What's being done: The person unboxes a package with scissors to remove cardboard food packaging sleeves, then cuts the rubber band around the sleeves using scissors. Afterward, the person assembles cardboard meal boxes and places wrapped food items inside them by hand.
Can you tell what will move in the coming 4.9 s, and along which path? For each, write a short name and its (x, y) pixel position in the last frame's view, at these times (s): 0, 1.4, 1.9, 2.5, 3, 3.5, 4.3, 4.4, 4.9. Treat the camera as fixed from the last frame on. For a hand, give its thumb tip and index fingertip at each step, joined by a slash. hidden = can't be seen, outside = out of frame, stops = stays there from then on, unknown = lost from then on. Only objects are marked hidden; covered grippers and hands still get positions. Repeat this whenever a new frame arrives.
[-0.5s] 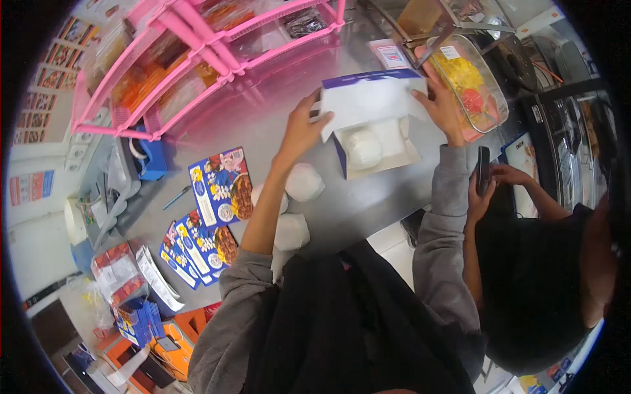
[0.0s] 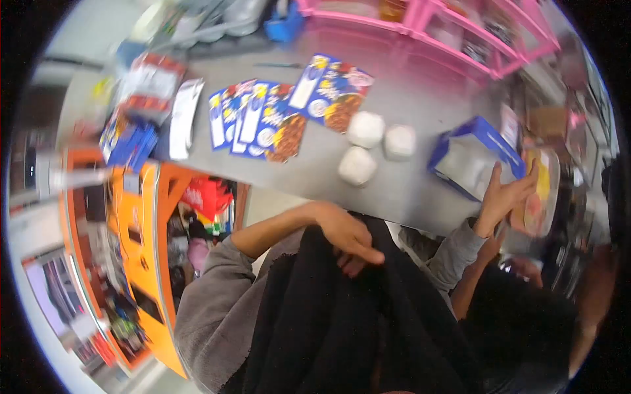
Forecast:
blue cardboard meal box with wrapped food: (475, 160) (466, 121) stops
blue cardboard meal box: (332, 94) (331, 95) (345, 114) (341, 94) (340, 74) (343, 61) (370, 60) (368, 62) (369, 74)
white paper-wrapped food ball: (366, 129) (366, 129) (366, 129) (366, 129) (366, 129) (366, 129) (347, 71) (343, 78) (346, 77)
left hand: (387, 254)/(361, 269) (307, 121)/(301, 61) (311, 94)/(316, 54) (299, 85)/(297, 61) (307, 82)/(328, 60) (310, 82)/(308, 52) (330, 94)/(332, 60) (332, 95)/(333, 60) (327, 85)/(334, 61)
right hand: (495, 160)/(531, 158) (350, 98)/(341, 97) (360, 79)/(352, 80) (357, 75)/(348, 52) (356, 107)/(352, 102) (376, 99)/(377, 78) (344, 84)/(344, 55) (346, 90)/(342, 62) (389, 77)/(402, 75)

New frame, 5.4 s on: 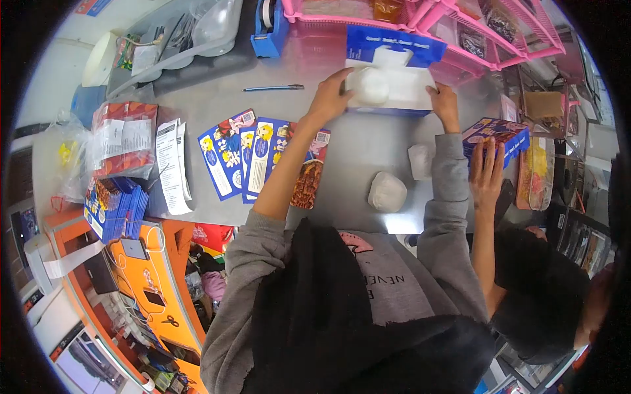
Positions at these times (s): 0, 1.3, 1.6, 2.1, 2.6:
blue cardboard meal box: (391, 77) (403, 103) stops
blue cardboard meal box: (286, 163) (326, 186) (365, 209) (378, 278) (359, 178)
white paper-wrapped food ball: (371, 86) (383, 100) (383, 100) (383, 100) hidden
left hand: (348, 92)/(352, 68) (257, 195)/(299, 161) (264, 217)/(297, 167) (304, 304)/(356, 260) (332, 241)/(359, 232)
right hand: (424, 88)/(428, 85) (362, 178)/(359, 134) (402, 182)/(398, 135) (428, 237)/(408, 232) (445, 143)/(443, 144)

